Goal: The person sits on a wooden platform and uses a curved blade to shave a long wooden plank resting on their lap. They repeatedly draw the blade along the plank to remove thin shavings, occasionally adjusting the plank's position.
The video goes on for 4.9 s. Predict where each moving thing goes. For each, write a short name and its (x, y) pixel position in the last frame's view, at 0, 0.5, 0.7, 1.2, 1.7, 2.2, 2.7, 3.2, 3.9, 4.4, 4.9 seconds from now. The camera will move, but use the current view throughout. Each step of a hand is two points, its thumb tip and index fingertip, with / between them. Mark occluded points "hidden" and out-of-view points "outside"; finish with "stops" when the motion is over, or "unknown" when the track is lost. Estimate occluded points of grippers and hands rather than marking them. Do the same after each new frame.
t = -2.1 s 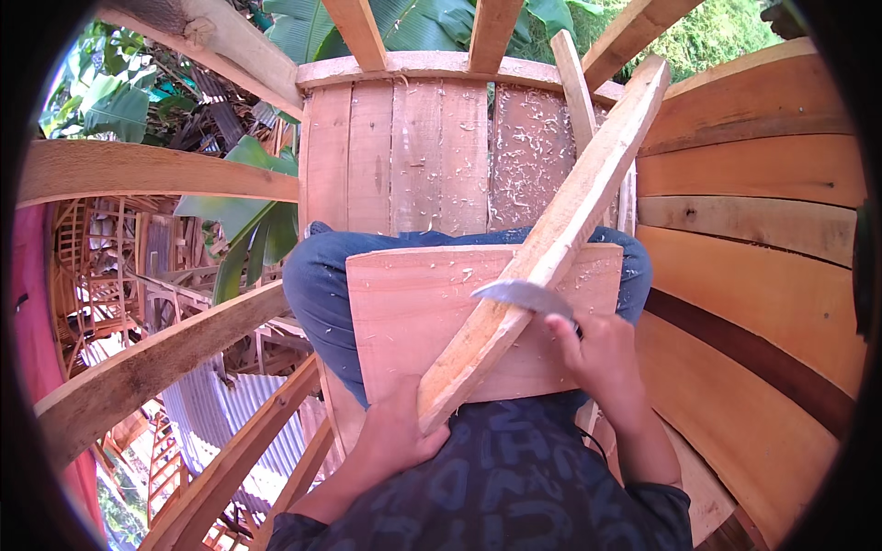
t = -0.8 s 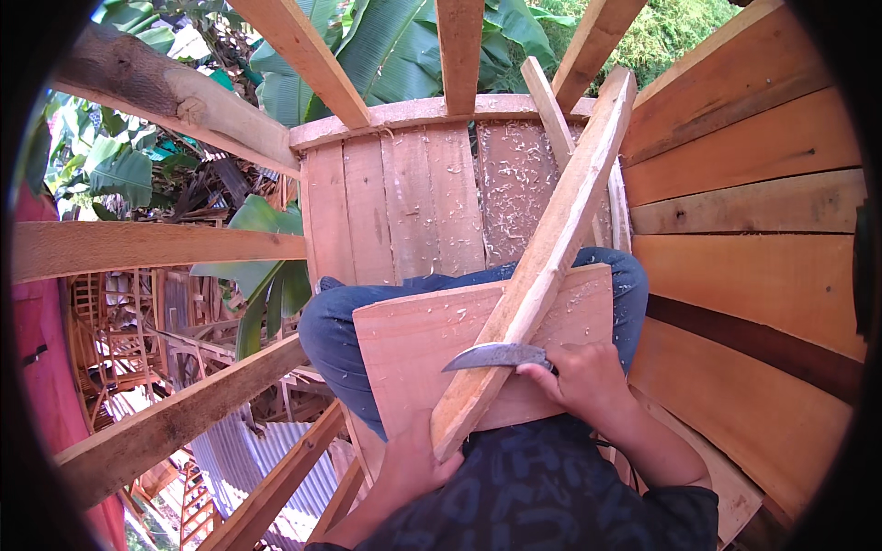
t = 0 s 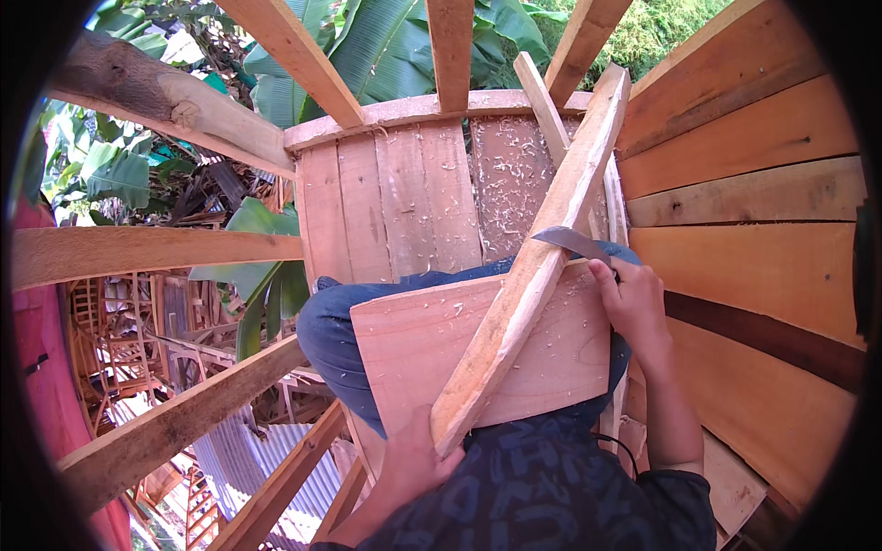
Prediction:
curved knife: (580, 244) (514, 336) (577, 245) (542, 302) (550, 290) (595, 204) (545, 281) (592, 215) (608, 249) (583, 257) (565, 284)
right hand: (583, 268)/(590, 287) (538, 341)/(566, 338) (580, 270)/(592, 288) (555, 314)/(582, 313) (562, 306)/(585, 306) (607, 224)/(614, 253) (566, 279)/(588, 279) (604, 238)/(611, 261) (618, 265)/(631, 284) (595, 270)/(618, 285) (575, 302)/(603, 302)

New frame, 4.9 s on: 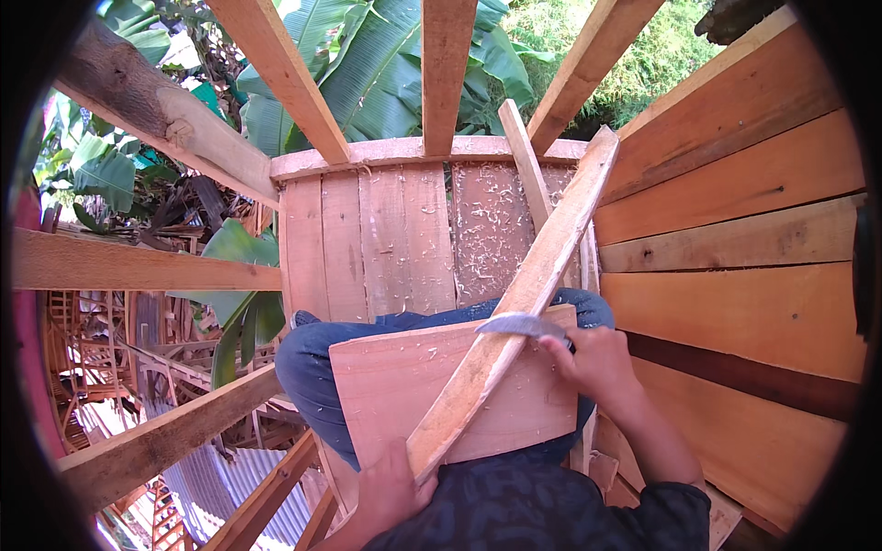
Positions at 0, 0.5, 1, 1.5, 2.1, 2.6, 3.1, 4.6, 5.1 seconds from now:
curved knife: (532, 325) (567, 273) (526, 336) (568, 275) (569, 271) (538, 340) (541, 343) (509, 379) (550, 328)
right hand: (541, 343)/(569, 341) (570, 288)/(585, 312) (550, 325)/(573, 322) (576, 304)/(590, 317) (581, 286)/(592, 308) (547, 356)/(563, 365) (549, 364)/(573, 372) (524, 395)/(556, 397) (555, 348)/(578, 364)

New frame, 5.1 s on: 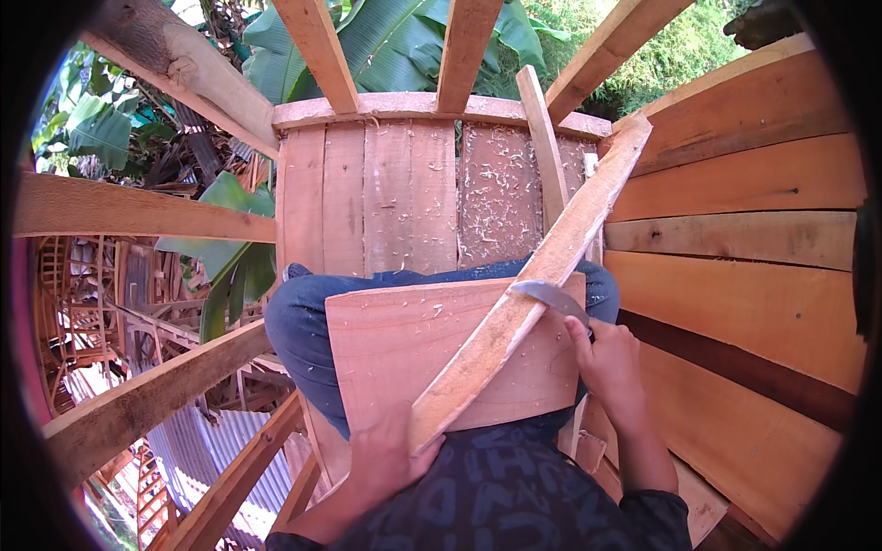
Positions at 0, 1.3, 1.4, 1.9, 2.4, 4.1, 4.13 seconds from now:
curved knife: (558, 300) (531, 323) (518, 336) (581, 265) (546, 304) (581, 263) (580, 263)
right hand: (563, 321)/(582, 340) (544, 343)/(566, 351) (536, 351)/(560, 357) (585, 290)/(592, 311) (558, 320)/(575, 327) (584, 278)/(608, 298) (584, 277)/(607, 297)

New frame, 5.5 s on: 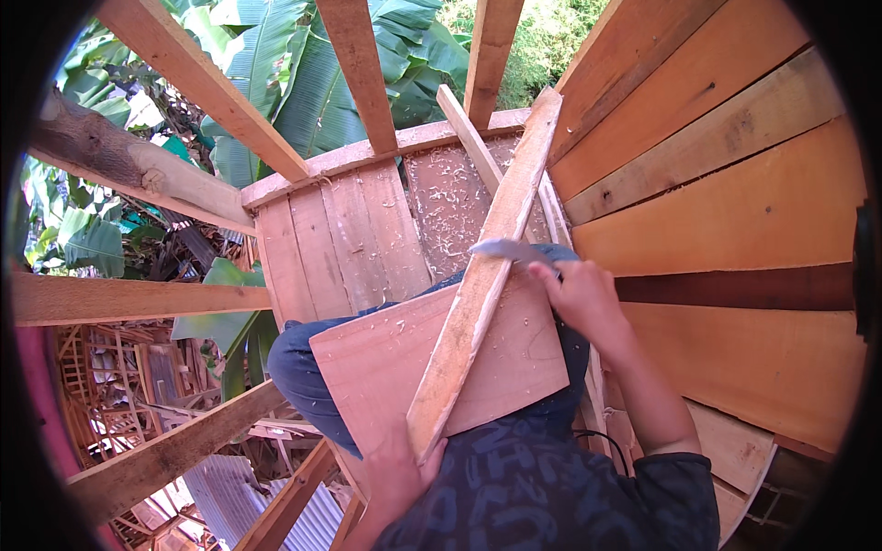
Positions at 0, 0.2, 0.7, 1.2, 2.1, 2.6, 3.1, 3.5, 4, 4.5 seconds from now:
long wooden plank: (487, 273) (489, 270) (464, 276) (488, 260) (491, 264) (503, 267) (480, 270) (480, 270) (483, 276) (495, 277)
curved knife: (520, 252) (577, 227) (536, 258) (511, 279) (496, 353) (598, 207) (499, 326) (514, 297) (504, 319) (498, 337)
left hand: (443, 444)/(403, 421) (439, 445)/(400, 420) (425, 457)/(399, 423) (432, 470)/(409, 425) (448, 417)/(452, 364) (460, 419)/(460, 369) (458, 403)/(454, 361) (459, 400)/(457, 355) (460, 405)/(458, 356) (463, 407)/(461, 362)
right hand: (542, 267)/(565, 282) (588, 238)/(599, 267) (546, 282)/(545, 293) (486, 312)/(476, 307) (497, 375)/(527, 365) (588, 231)/(609, 271) (496, 336)/(549, 334) (507, 309)/(559, 307) (505, 335)/(534, 338) (503, 346)/(524, 354)

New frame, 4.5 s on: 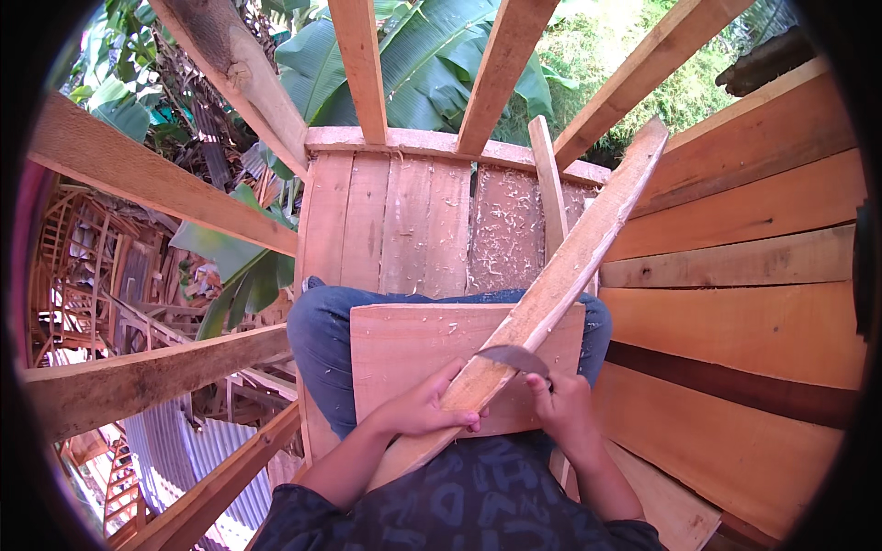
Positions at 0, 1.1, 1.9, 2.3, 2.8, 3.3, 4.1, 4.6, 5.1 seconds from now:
curved knife: (524, 361) (551, 344) (550, 335) (533, 343) (549, 329) (524, 353) (486, 390) (526, 355) (539, 344)
right hand: (529, 371)/(539, 383) (539, 367)/(548, 385) (547, 354)/(554, 375) (530, 365)/(540, 381) (536, 357)/(545, 378) (525, 367)/(535, 381) (513, 386)/(519, 393) (525, 376)/(529, 389) (534, 367)/(541, 380)

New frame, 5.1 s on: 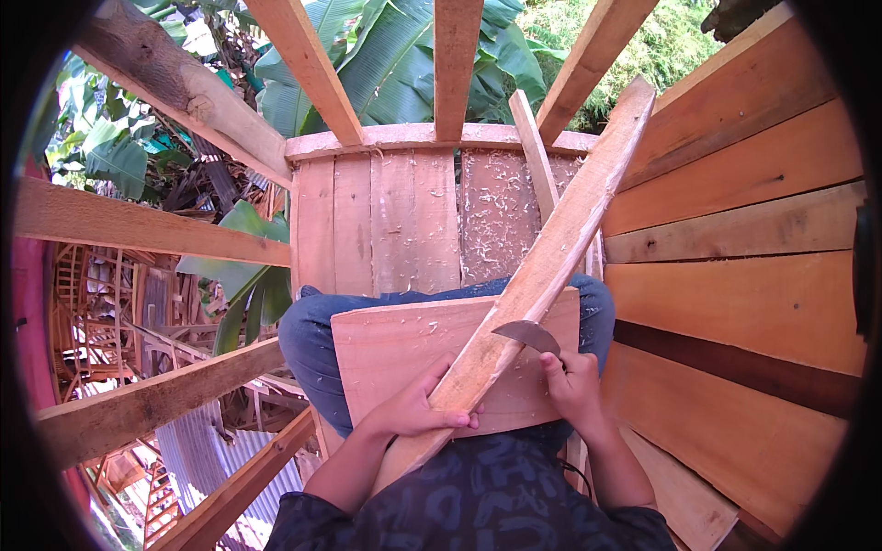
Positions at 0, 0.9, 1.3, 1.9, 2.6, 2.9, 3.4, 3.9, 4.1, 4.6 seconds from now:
long wooden plank: (533, 287) (535, 297) (532, 300) (536, 299) (535, 291) (535, 283) (523, 277) (524, 273) (516, 274) (509, 267)
curved knife: (536, 337) (510, 373) (529, 347) (525, 363) (550, 328) (542, 338) (526, 326) (473, 376) (560, 279) (479, 369)
left hand: (466, 424)/(474, 374) (470, 424)/(480, 380) (469, 427)/(479, 377) (470, 426)/(479, 382) (474, 424)/(473, 385) (469, 424)/(472, 376) (461, 420)/(464, 365) (455, 423)/(459, 369) (452, 422)/(457, 373) (450, 424)/(452, 366)
right hand: (531, 363)/(542, 375) (521, 374)/(536, 387) (539, 358)/(547, 377) (530, 372)/(543, 371) (537, 355)/(553, 361) (537, 358)/(553, 360) (517, 362)/(538, 361) (502, 373)/(524, 368) (540, 329)/(551, 334) (500, 379)/(523, 375)

